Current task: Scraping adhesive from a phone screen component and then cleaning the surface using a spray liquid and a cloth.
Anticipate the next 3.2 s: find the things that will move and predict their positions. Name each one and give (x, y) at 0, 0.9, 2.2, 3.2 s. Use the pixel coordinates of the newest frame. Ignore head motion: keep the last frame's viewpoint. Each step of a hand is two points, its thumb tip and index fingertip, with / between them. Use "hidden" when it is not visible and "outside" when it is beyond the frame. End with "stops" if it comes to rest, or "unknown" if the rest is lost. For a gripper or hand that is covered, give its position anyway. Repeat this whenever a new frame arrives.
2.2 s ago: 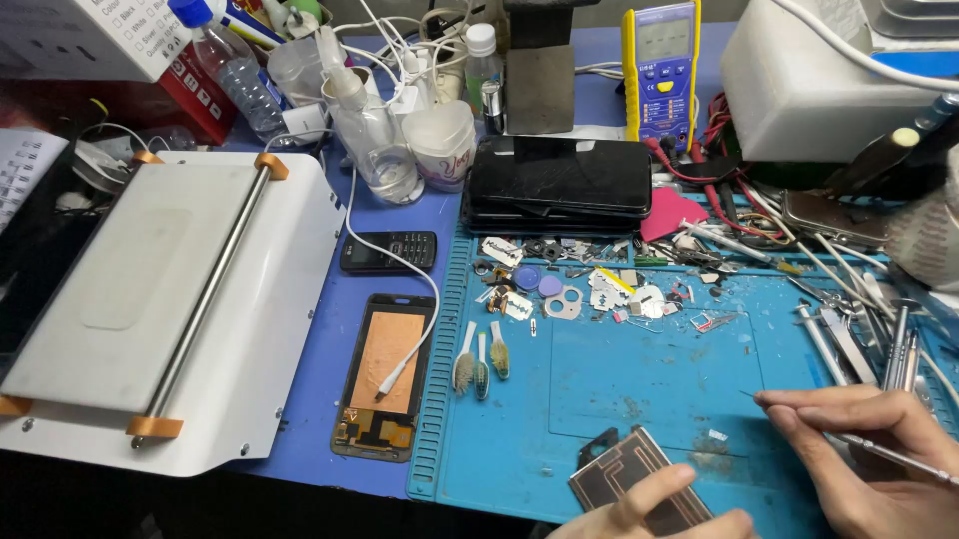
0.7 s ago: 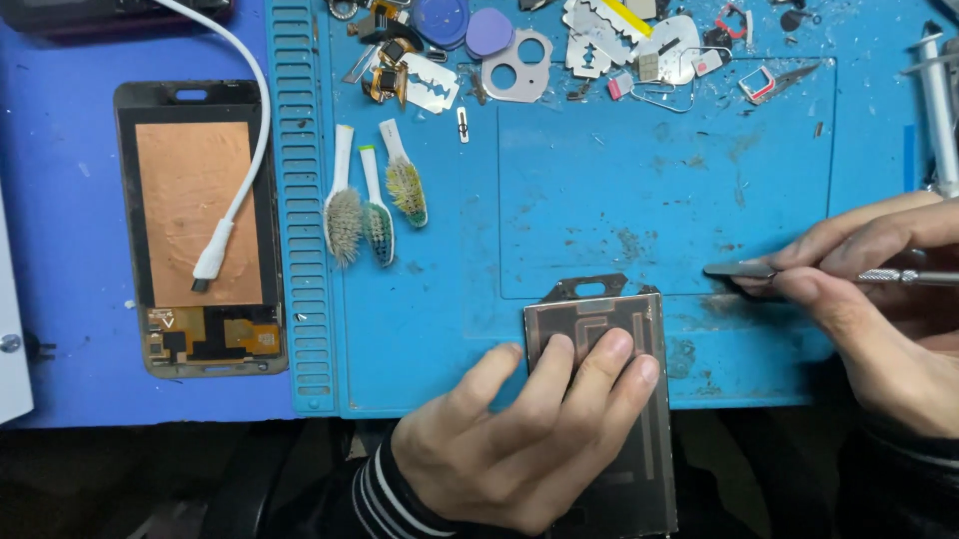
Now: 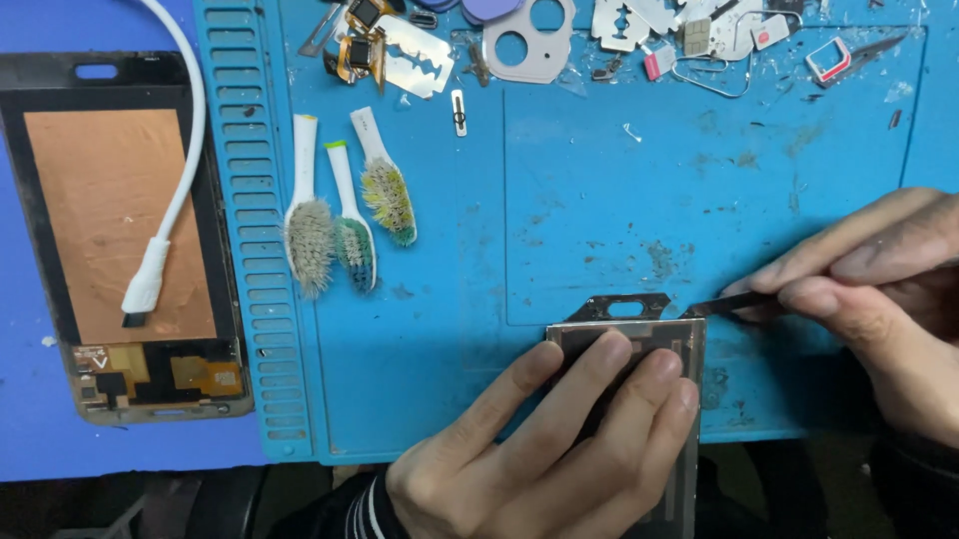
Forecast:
left hand: (644, 398)/(688, 400) (659, 404)/(660, 427) stops
right hand: (814, 286)/(870, 246) (811, 287)/(852, 245) (794, 291)/(854, 257) (777, 297)/(838, 259)

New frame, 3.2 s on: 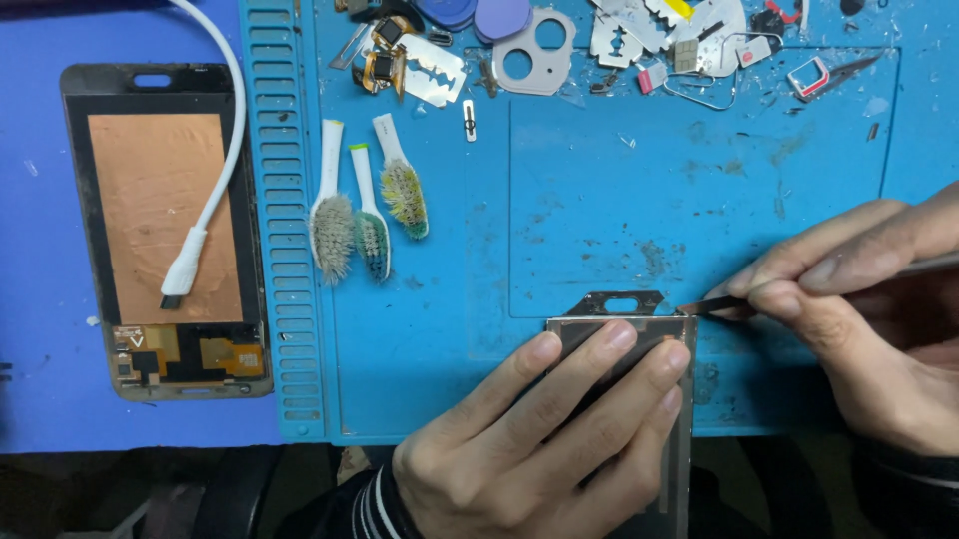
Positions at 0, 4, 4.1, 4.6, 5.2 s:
dark phone screen panel with metal rim: (619, 434) hidden (606, 287) stops
metal scraper knife: (836, 281) outside outside outside outside
right hand: (778, 289)/(838, 250) (782, 219)/(843, 210) (764, 234)/(819, 226) (760, 231)/(816, 218) (783, 224)/(838, 214)

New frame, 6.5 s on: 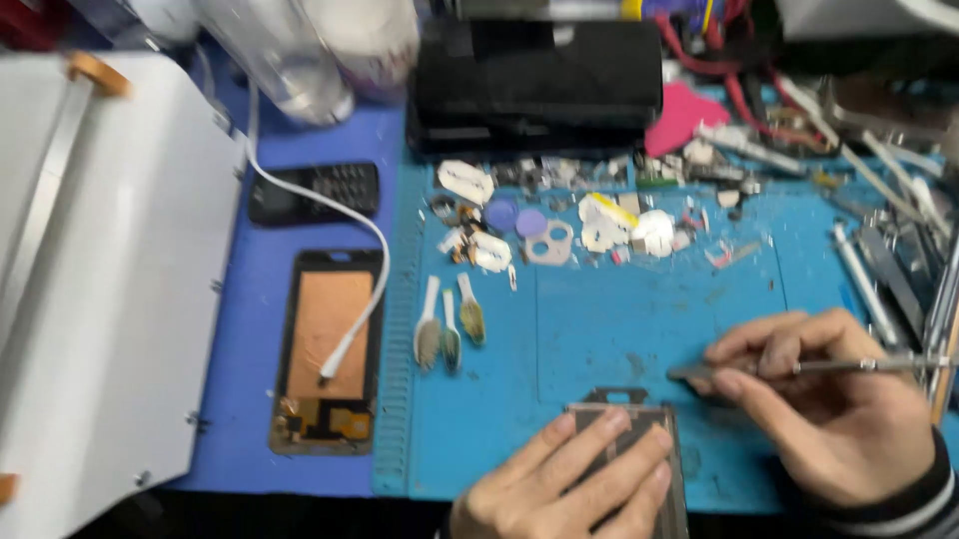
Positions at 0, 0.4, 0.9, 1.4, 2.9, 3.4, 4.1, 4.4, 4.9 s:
dark phone screen panel with metal rim: (629, 476) (629, 522) (635, 532) stops
metal scraper knife: (817, 367) (799, 386) (794, 414) (786, 416) (782, 421) (772, 418) (778, 424) (803, 439) (784, 434)
left hand: (646, 466)/(661, 467) (652, 489)/(660, 488) (661, 499)/(661, 508) stops
right hand: (736, 388)/(777, 373) (757, 386)/(783, 358) (769, 411)/(779, 379) (735, 414)/(746, 410) (751, 422)/(767, 397) (737, 425)/(757, 397) (750, 430)/(768, 395) (763, 439)/(756, 446) (759, 428)/(784, 406)

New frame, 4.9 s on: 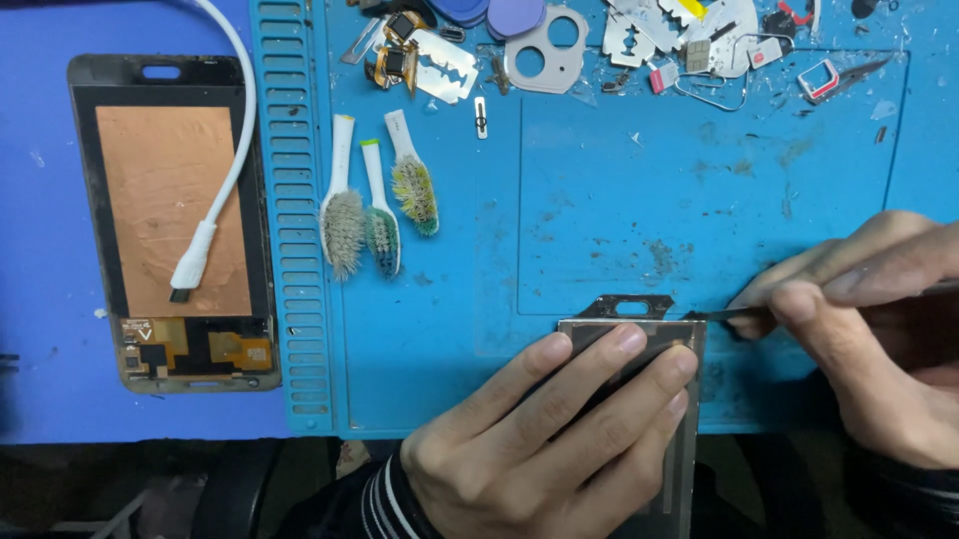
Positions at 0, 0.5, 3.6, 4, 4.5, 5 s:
dark phone screen panel with metal rim: (625, 436) (628, 442) (623, 296) (615, 299) (614, 437) (615, 437)
metal scraper knife: (839, 299) (856, 292) (925, 162) (945, 158) outside (861, 244)
left hand: (661, 397)/(666, 410) (668, 403)/(662, 418) (621, 302)/(682, 304) (626, 307)/(672, 303) (642, 408)/(669, 391) (650, 400)/(667, 392)
right hand: (799, 289)/(854, 262) (815, 278)/(850, 262) (720, 233)/(768, 219) (735, 225)/(787, 211) (750, 244)/(837, 219) (748, 257)/(837, 224)

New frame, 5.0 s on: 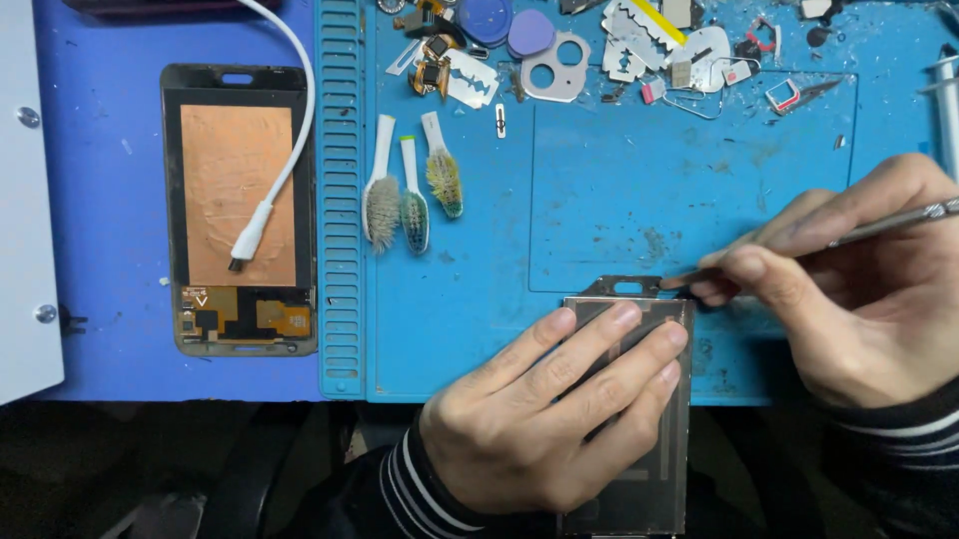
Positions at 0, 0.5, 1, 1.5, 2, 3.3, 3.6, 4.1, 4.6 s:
metal scraper knife: (821, 243) (808, 244) (804, 246) (798, 250) (793, 250) (786, 255) stops
right hand: (732, 259)/(800, 227) (725, 256)/(789, 221) (721, 261)/(788, 227) (714, 267)/(778, 233) (713, 265)/(775, 232) (708, 259)/(772, 230) (708, 262)/(771, 232) (711, 265)/(775, 235) (714, 267)/(780, 231)

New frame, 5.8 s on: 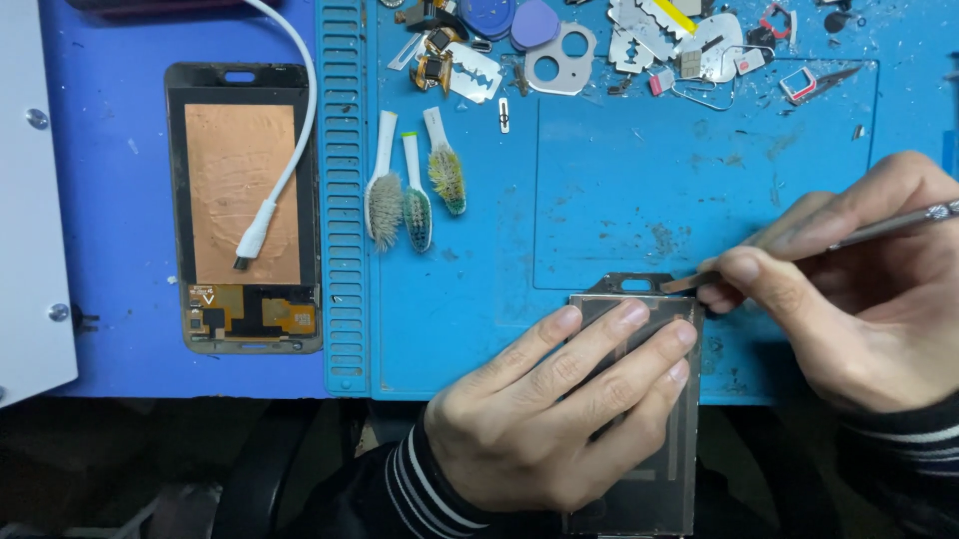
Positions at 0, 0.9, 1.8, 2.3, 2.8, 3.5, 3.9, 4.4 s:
right hand: (742, 253)/(814, 215) (737, 251)/(810, 212) (746, 246)/(820, 206) (745, 246)/(793, 222) (746, 246)/(802, 213) (738, 253)/(810, 217) stops

